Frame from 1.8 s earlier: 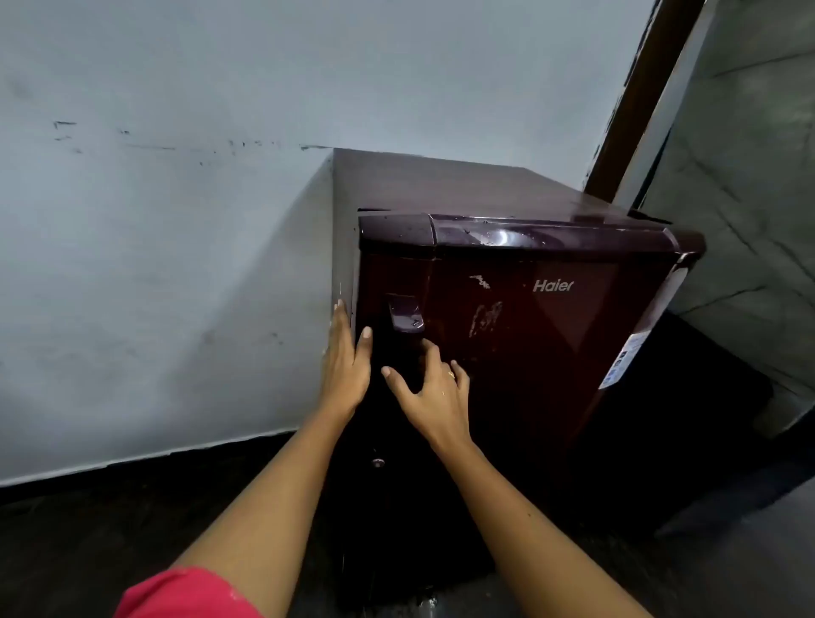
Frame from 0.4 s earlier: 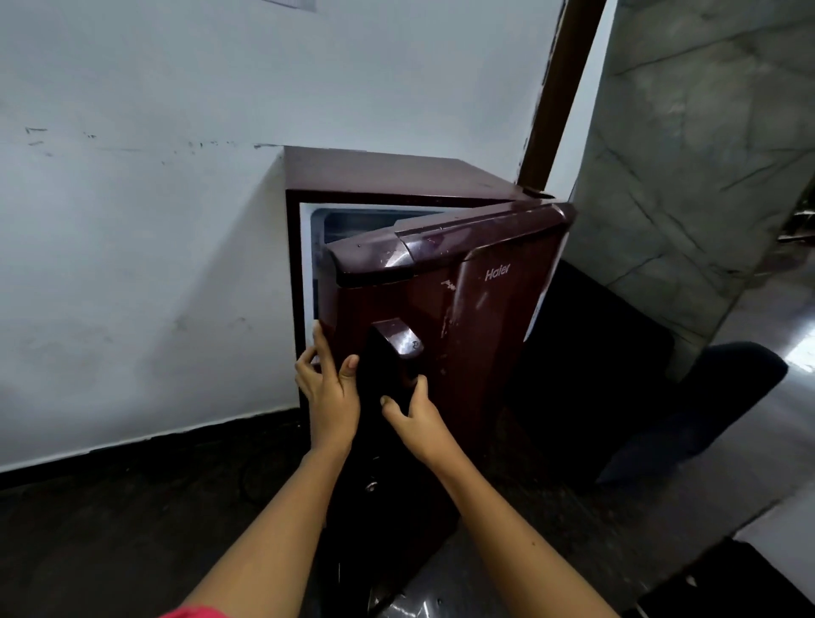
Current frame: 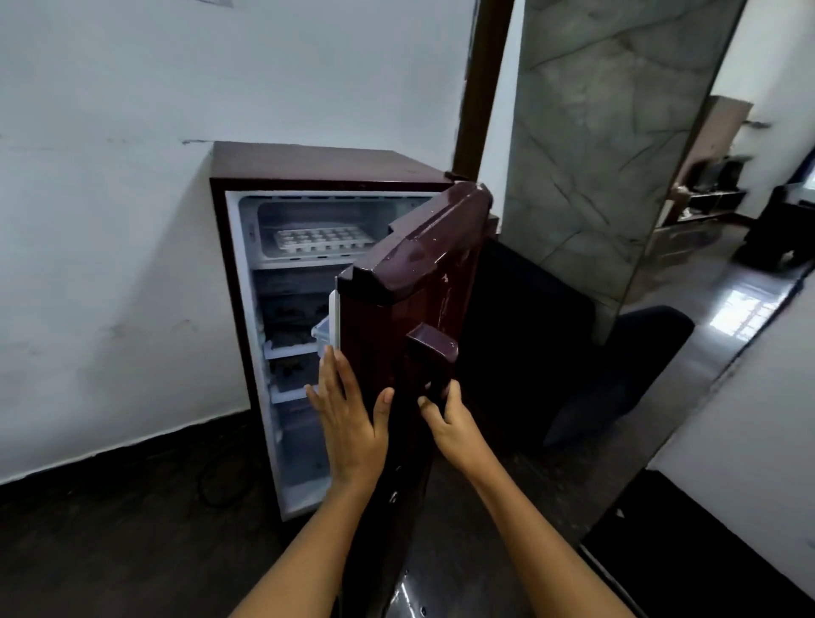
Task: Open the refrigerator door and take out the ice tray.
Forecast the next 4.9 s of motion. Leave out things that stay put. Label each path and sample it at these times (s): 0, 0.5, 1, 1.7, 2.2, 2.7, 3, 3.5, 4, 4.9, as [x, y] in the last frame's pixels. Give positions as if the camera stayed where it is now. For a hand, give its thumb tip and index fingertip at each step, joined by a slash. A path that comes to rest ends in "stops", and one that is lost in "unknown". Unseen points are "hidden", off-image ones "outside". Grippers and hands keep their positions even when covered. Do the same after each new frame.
maroon refrigerator door: [407, 370] [476, 394] [519, 397] [531, 391] [557, 385] stops
left hand: [386, 385]/[333, 347] [496, 439]/[489, 385] [547, 426]/[549, 366] [605, 427]/[590, 368] [437, 385]/[418, 348] [360, 351]/[342, 323] [341, 336]/[322, 313] [326, 290]/[304, 274] [316, 251]/[293, 231] [311, 249]/[288, 236]
right hand: [417, 395]/[422, 388] [568, 422]/[598, 397] [599, 419]/[676, 392] [647, 404]/[713, 388] [461, 373]/[475, 337] [378, 353]/[394, 327] [358, 338]/[373, 312] [347, 275]/[361, 260] [343, 246]/[362, 226] [352, 253]/[370, 238]

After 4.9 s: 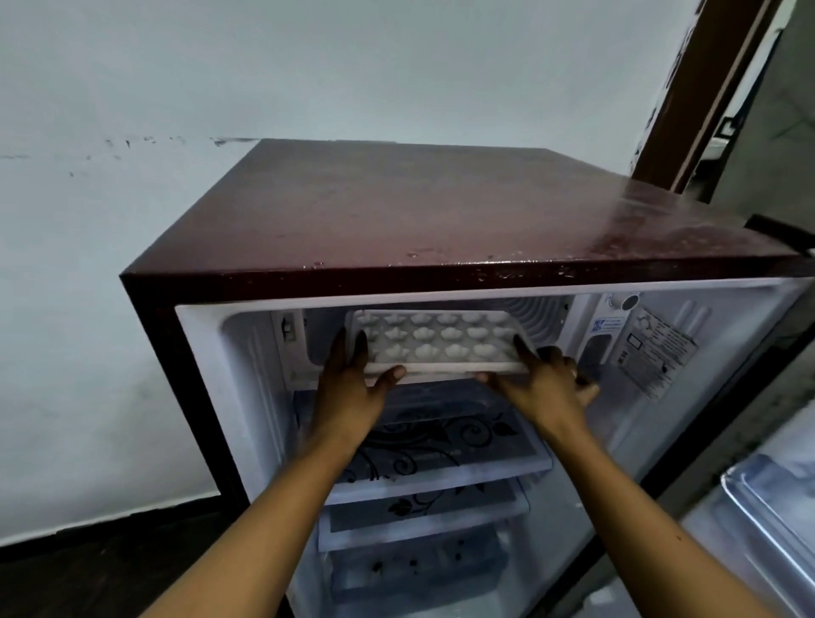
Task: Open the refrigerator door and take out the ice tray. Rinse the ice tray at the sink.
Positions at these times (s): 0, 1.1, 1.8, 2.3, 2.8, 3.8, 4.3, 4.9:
white ice tray: [437, 340] outside hidden hidden hidden hidden hidden hidden
left hand: [400, 361]/[360, 323] outside unknown
right hand: [480, 369]/[514, 329] outside unknown

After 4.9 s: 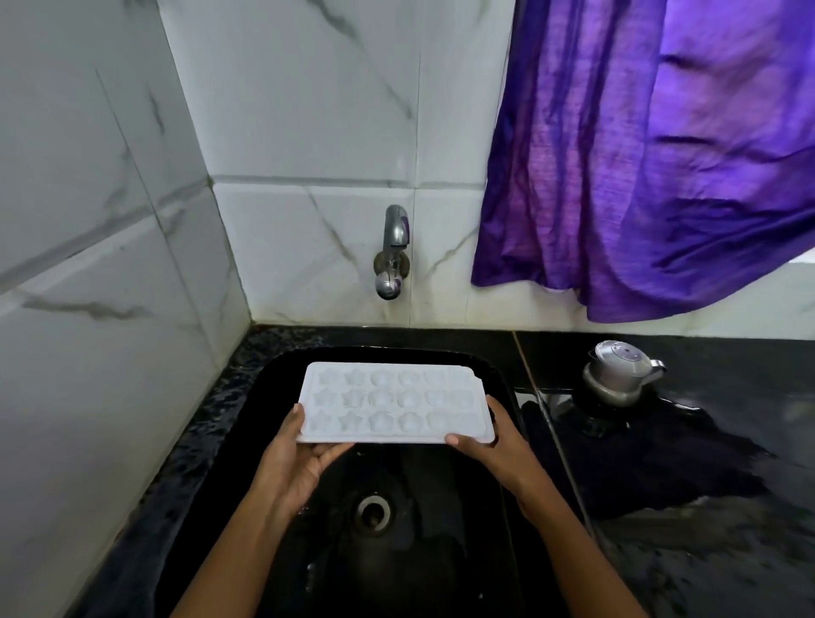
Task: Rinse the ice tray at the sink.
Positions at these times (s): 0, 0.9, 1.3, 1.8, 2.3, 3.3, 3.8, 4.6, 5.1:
white ice tray: [395, 403] [384, 372] [387, 371] [384, 370] [377, 368] [392, 367] [377, 382] [387, 380] [360, 387]
left hand: [303, 403]/[325, 398] [311, 373]/[327, 368] [312, 374]/[328, 368] [310, 373]/[326, 366] [304, 376]/[320, 367] [317, 376]/[336, 369] [311, 365]/[336, 374] [326, 380]/[349, 381] [278, 375]/[324, 381]
right hand: [442, 438]/[468, 394] [399, 302]/[376, 274] [403, 296]/[375, 279] [405, 289]/[376, 277] [389, 310]/[401, 279] [352, 403]/[350, 383] [413, 339]/[406, 338] [351, 386]/[352, 353] [410, 341]/[409, 326]

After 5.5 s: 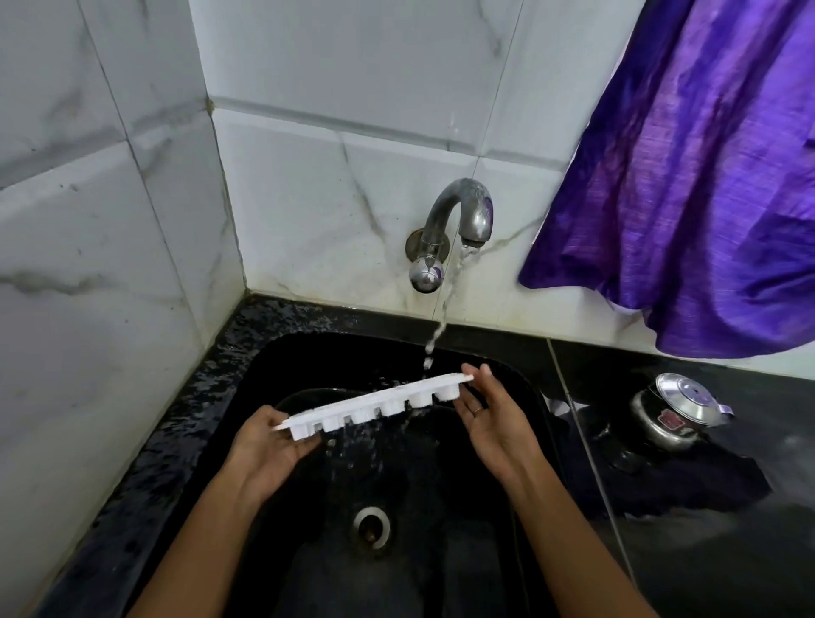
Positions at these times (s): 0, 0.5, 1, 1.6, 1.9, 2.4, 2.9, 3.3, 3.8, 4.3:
white ice tray: [374, 405] [390, 405] [442, 407] [491, 402] [487, 381] [418, 363] [353, 361] [370, 378] [405, 405] [373, 399]
left hand: [291, 421]/[308, 409] [313, 433]/[323, 379] [369, 425]/[376, 373] [425, 394]/[426, 364] [412, 362]/[420, 343] [340, 355]/[345, 335] [267, 358]/[280, 338] [285, 370]/[297, 351] [320, 391]/[334, 372] [282, 391]/[296, 371]
right hand: [475, 372]/[459, 368] [482, 434]/[466, 394] [525, 430]/[520, 399] [572, 428]/[566, 397] [563, 405]/[558, 378] [492, 384]/[486, 358] [431, 380]/[425, 352] [457, 398]/[446, 368] [427, 292]/[429, 248] [419, 280]/[421, 252]

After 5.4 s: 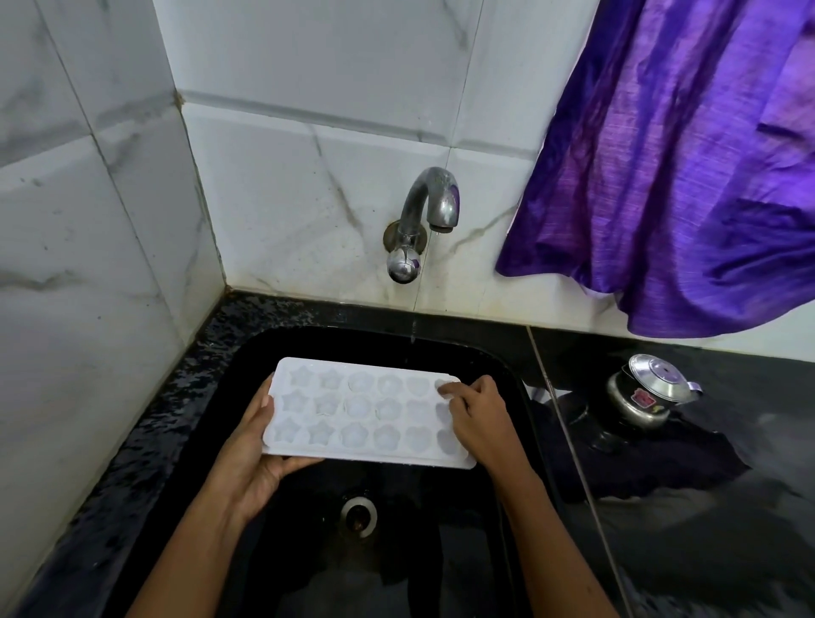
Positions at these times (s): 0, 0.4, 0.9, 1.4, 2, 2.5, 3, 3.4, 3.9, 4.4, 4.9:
white ice tray: [371, 412] [377, 404] [375, 405] [379, 401] [379, 402] [380, 400] [389, 397] [386, 398] [389, 402] [394, 403] [396, 403]
left hand: [277, 390]/[291, 368] [279, 384]/[293, 361] [279, 386]/[290, 365] [282, 384]/[294, 362] [282, 384]/[293, 362] [281, 383]/[295, 361] [288, 379]/[301, 357] [286, 379]/[299, 357] [289, 381]/[302, 359] [295, 382]/[306, 362] [299, 382]/[308, 364]
right hand: [456, 391]/[439, 383] [459, 386]/[444, 382] [453, 385]/[436, 375] [469, 377]/[457, 362] [453, 385]/[417, 367] [452, 386]/[417, 365] [434, 376]/[397, 357] [431, 382]/[394, 363] [432, 384]/[396, 365] [403, 379]/[370, 361] [407, 380]/[375, 360]

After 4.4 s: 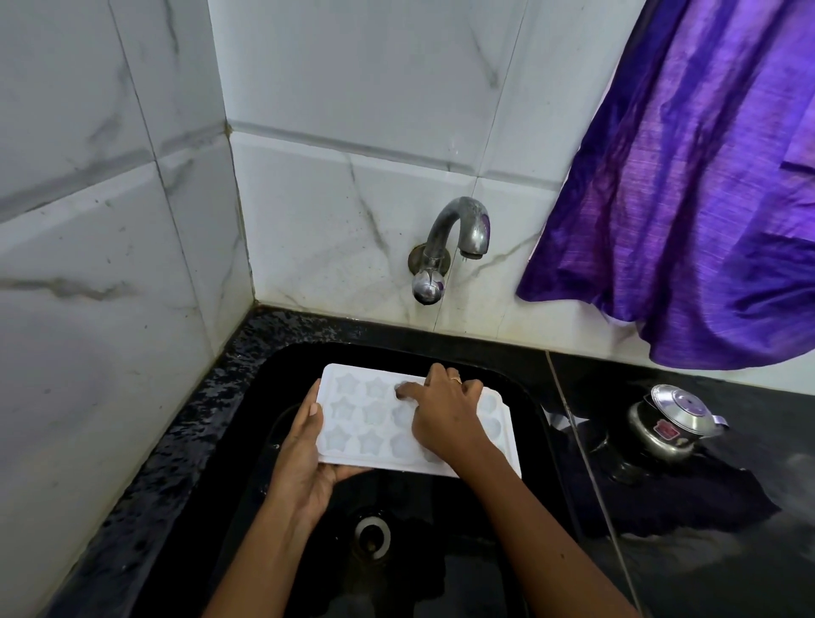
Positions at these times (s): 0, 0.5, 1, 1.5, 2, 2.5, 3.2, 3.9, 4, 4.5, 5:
white ice tray: [416, 422] [418, 422] [417, 420] [420, 423] [419, 422] [417, 426] [406, 424] [401, 422] [399, 422] stops
left hand: [322, 396]/[332, 377] [325, 397]/[333, 380] [328, 398]/[335, 381] [325, 401]/[334, 384] [324, 399]/[335, 382] [328, 402]/[340, 385] [313, 401]/[324, 383] [308, 404]/[319, 383] [306, 403]/[319, 382] stops
right hand: [425, 398]/[393, 379] [429, 399]/[398, 379] [425, 395]/[387, 372] [400, 400]/[369, 381] [403, 399]/[372, 379] [371, 399]/[341, 377] [417, 396]/[380, 365] [502, 434]/[466, 406] [505, 434]/[466, 407] [499, 434]/[462, 408] [468, 426]/[432, 403]

